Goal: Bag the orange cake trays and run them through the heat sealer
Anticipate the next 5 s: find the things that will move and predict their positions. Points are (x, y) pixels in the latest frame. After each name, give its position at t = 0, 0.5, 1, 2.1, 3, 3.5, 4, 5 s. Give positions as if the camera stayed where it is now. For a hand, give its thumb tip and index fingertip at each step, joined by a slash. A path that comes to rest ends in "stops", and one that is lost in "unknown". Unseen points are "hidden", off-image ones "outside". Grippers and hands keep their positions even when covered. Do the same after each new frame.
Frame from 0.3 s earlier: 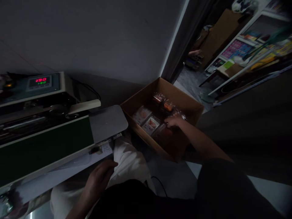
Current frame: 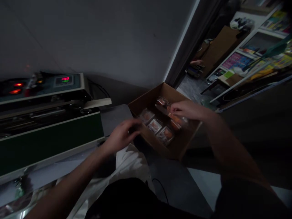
bagged orange cake tray: (174, 122) (87, 136) (85, 131) (94, 130) (71, 138) (56, 124) stops
bagged orange cake tray: hidden hidden hidden hidden hidden (153, 125) (152, 124) (106, 132)
left hand: (140, 134)/(142, 123) (101, 122)/(101, 121) (84, 115)/(86, 117) unknown
right hand: (172, 115)/(172, 116) (118, 100)/(113, 103) unknown

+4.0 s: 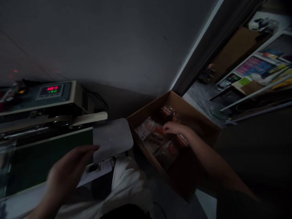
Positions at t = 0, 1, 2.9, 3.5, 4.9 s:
bagged orange cake tray: (156, 139) (98, 156) outside outside hidden
bagged orange cake tray: hidden hidden (157, 111) (20, 205) outside
left hand: (93, 152)/(94, 147) (76, 133)/(76, 134) (83, 145)/(86, 138) (92, 141)/(93, 136) (48, 136)/(48, 139)
right hand: (161, 121)/(166, 124) (103, 128)/(102, 125) (160, 112)/(164, 114) (108, 126)/(115, 108) (80, 131)/(88, 128)

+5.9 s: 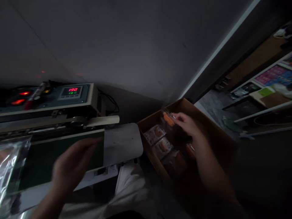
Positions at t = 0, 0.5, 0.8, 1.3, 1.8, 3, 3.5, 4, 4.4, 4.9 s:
bagged orange cake tray: (169, 122) (130, 145) (123, 146) (121, 147) (110, 149) outside outside outside outside hidden
bagged orange cake tray: hidden hidden hidden hidden hidden hidden hidden outside (96, 175) (109, 154)
left hand: (98, 149)/(101, 142) (102, 143)/(103, 135) (84, 140)/(90, 138) (91, 131)/(88, 133) (77, 133)/(76, 135) unknown
right hand: (173, 119)/(176, 122) (131, 127)/(139, 104) (114, 135)/(116, 124) (116, 130)/(118, 121) (103, 131)/(110, 126) unknown

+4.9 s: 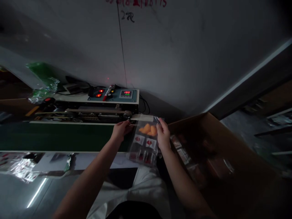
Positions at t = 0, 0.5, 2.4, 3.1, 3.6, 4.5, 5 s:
bagged orange cake tray: (144, 142) (142, 143) (87, 131) (87, 131) (87, 131) hidden hidden
bagged orange cake tray: hidden hidden (199, 135) (146, 149) (142, 146) (128, 142) (105, 145)
right hand: (157, 125)/(157, 119) (153, 125)/(153, 120) (209, 129)/(205, 130) (159, 130)/(163, 119) (155, 128)/(155, 122) (141, 123)/(144, 123) (139, 136)/(141, 135)

